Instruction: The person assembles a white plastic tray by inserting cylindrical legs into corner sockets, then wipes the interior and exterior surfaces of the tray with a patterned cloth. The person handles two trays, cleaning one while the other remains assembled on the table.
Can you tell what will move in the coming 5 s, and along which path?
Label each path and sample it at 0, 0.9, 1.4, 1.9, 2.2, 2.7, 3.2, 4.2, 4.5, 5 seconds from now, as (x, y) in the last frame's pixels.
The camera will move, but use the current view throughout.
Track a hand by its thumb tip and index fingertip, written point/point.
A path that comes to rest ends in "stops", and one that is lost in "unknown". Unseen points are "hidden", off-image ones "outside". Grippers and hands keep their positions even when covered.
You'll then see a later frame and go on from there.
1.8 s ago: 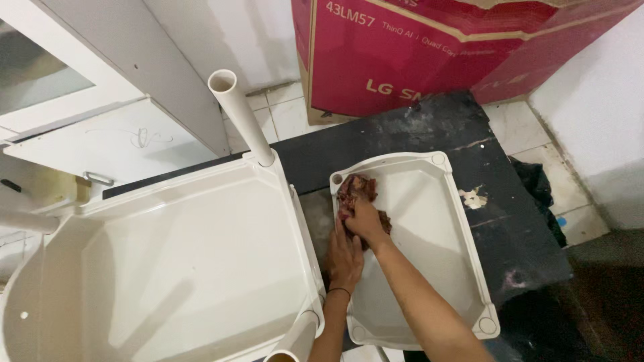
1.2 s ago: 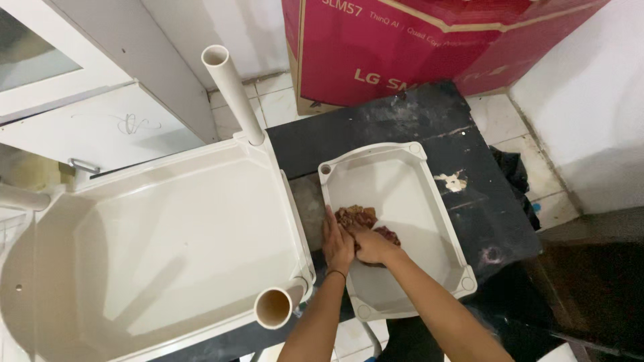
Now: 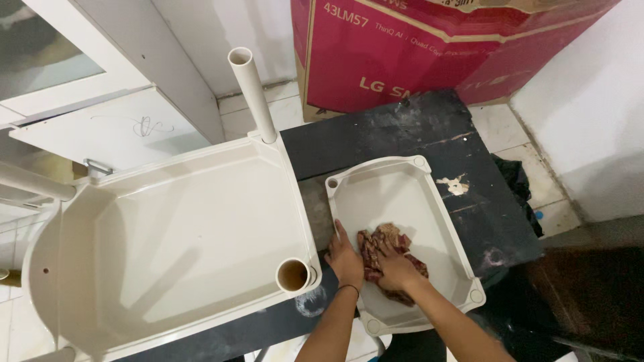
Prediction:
patterned maroon cloth: (388, 256) (393, 242) (399, 247) (392, 209) (411, 264) (406, 228) (403, 231) (368, 165) (416, 169) (436, 209)
left hand: (357, 242)/(334, 219) (356, 260)/(334, 223) stops
right hand: (380, 279)/(377, 247) (379, 250)/(384, 223) (371, 249)/(393, 228) (375, 204)/(392, 189) (402, 264)/(406, 246) (393, 226)/(406, 212) (389, 232)/(401, 221) (368, 171)/(364, 160) (425, 168)/(423, 154) (427, 212)/(446, 209)

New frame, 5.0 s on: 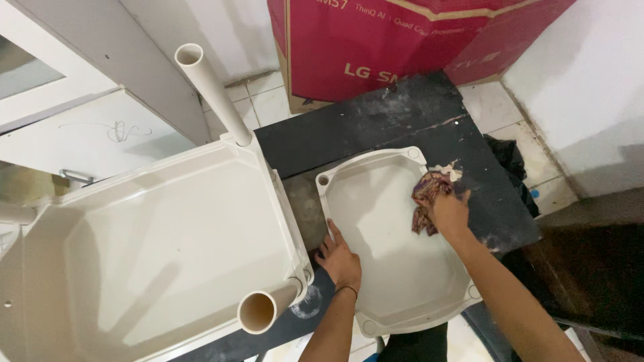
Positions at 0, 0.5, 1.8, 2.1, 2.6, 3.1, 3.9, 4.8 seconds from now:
white plastic tray: (395, 239) (396, 243) (388, 225) (390, 224) (390, 221) (388, 219) stops
patterned maroon cloth: (431, 198) (455, 268) (384, 251) (381, 204) (348, 204) (381, 259) (369, 219) (405, 292)
left hand: (350, 256)/(328, 220) (350, 256)/(327, 221) (352, 252)/(322, 225) (348, 250)/(322, 225) (343, 242)/(323, 222) (344, 239)/(323, 220) (350, 240)/(323, 221) (347, 244)/(320, 225)
right hand: (421, 201)/(441, 197) (444, 265)/(472, 273) (381, 258)/(377, 233) (376, 209)/(375, 187) (345, 231)/(334, 206) (366, 283)/(365, 273) (353, 243)/(346, 230) (402, 327)/(392, 299)

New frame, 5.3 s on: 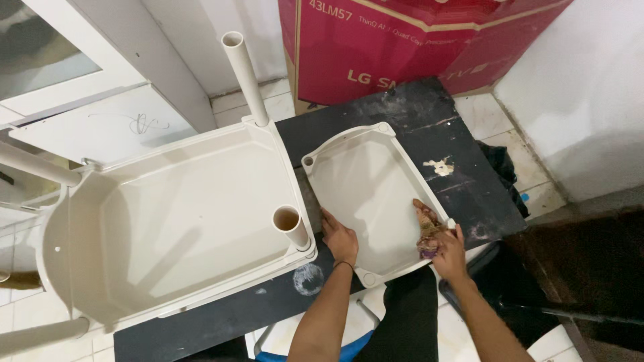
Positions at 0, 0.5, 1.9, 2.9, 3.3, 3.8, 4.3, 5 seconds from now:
white plastic tray: (379, 203) (400, 216) (413, 276) outside outside outside outside outside
patterned maroon cloth: (431, 233) (458, 238) (494, 229) (350, 300) (320, 289) (346, 338) (318, 296) (356, 314)
left hand: (344, 228)/(321, 210) (349, 222)/(310, 211) (342, 281)/(345, 260) (269, 351)/(213, 325) (260, 311)/(218, 322) (273, 317)/(235, 323) (261, 311)/(222, 327) (257, 304)/(222, 323)
right hand: (435, 247)/(426, 240) (443, 255)/(462, 230) (488, 242)/(502, 238) (345, 302)/(341, 283) (316, 291)/(328, 274) (334, 356)/(340, 343) (316, 307)/(329, 280) (356, 335)/(373, 300)

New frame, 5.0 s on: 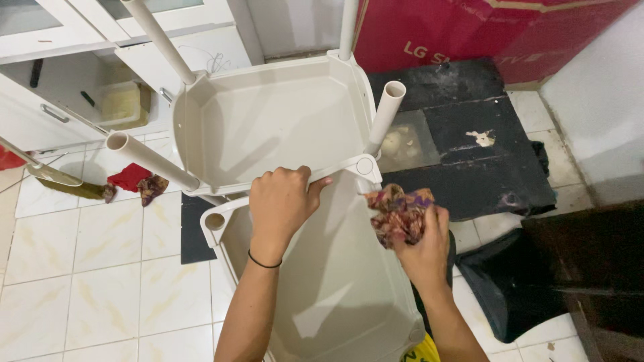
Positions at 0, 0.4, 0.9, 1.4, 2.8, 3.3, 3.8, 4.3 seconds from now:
white plastic tray: (317, 274) (316, 271) (319, 271) (320, 271) (310, 275) (305, 263) (315, 249) (362, 280)
patterned maroon cloth: (399, 214) (375, 192) (388, 226) (385, 204) (385, 254) (361, 191) (381, 205) (399, 226)
left hand: (330, 180)/(300, 191) (331, 178)/(302, 191) (335, 182)/(308, 195) (333, 184)/(306, 193) (309, 182)/(283, 197) (291, 174)/(265, 192) (242, 196)/(228, 201) (325, 261)/(323, 206)
right hand: (396, 232)/(416, 202) (369, 196)/(370, 185) (379, 225)/(380, 213) (376, 201)/(377, 194) (376, 255)/(376, 237) (349, 191)/(345, 173) (373, 210)/(377, 201) (356, 245)/(346, 237)

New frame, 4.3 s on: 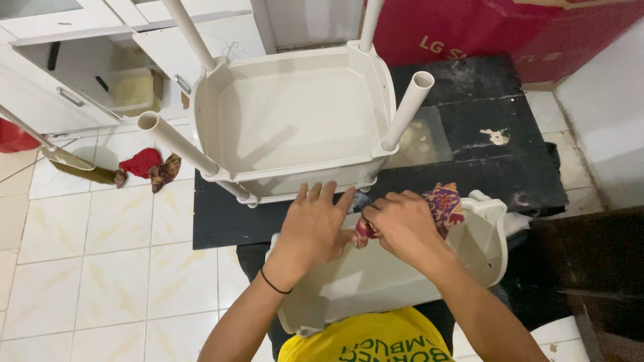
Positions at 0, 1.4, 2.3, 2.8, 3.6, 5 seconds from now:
white plastic tray: (387, 261) (395, 266) (390, 242) (433, 215) (398, 239) (389, 218)
patterned maroon cloth: (428, 210) (437, 227) (491, 206) (403, 223) (422, 233) (471, 204)
left hand: (351, 242)/(352, 187) (327, 250)/(343, 223) (323, 260)/(330, 207) (360, 247)/(367, 187) (337, 235)/(334, 202) (308, 208)/(319, 160)
right hand: (382, 228)/(373, 219) (443, 243)/(436, 214) (484, 219)/(496, 212) (408, 241)/(412, 209) (423, 242)/(435, 218) (451, 204)/(488, 181)

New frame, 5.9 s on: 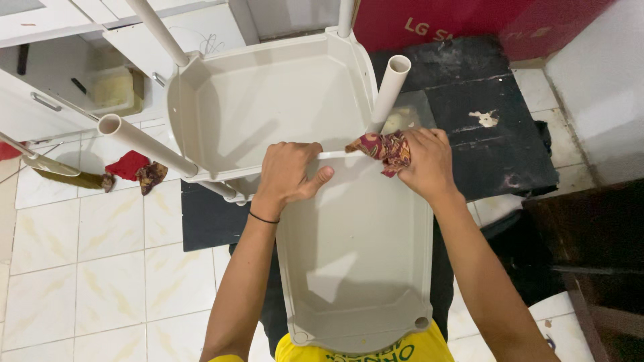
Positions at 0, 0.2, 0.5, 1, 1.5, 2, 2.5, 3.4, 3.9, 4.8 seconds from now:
white plastic tray: (355, 246) (357, 244) (355, 244) (355, 245) (357, 244) (351, 242) (351, 241) (353, 248) (417, 245) (395, 289)
patterned maroon cloth: (385, 151) (390, 148) (343, 163) (328, 187) (373, 178) (331, 189) (400, 140) (420, 236) (468, 175) (330, 217)
left hand: (336, 167)/(313, 161) (326, 161)/(311, 161) (317, 158)/(303, 160) (316, 161)/(301, 162) (316, 166)/(310, 160) (320, 165)/(304, 157) (323, 169)/(305, 158) (323, 168)/(303, 165) (311, 160)/(311, 167) (333, 193)/(315, 216)
right hand: (398, 162)/(402, 137) (392, 169)/(407, 134) (338, 191)/(350, 167) (327, 208)/(325, 176) (369, 199)/(383, 160) (342, 207)/(340, 182) (391, 161)/(413, 129) (419, 232)/(420, 221) (463, 190)/(463, 172) (327, 227)/(340, 216)

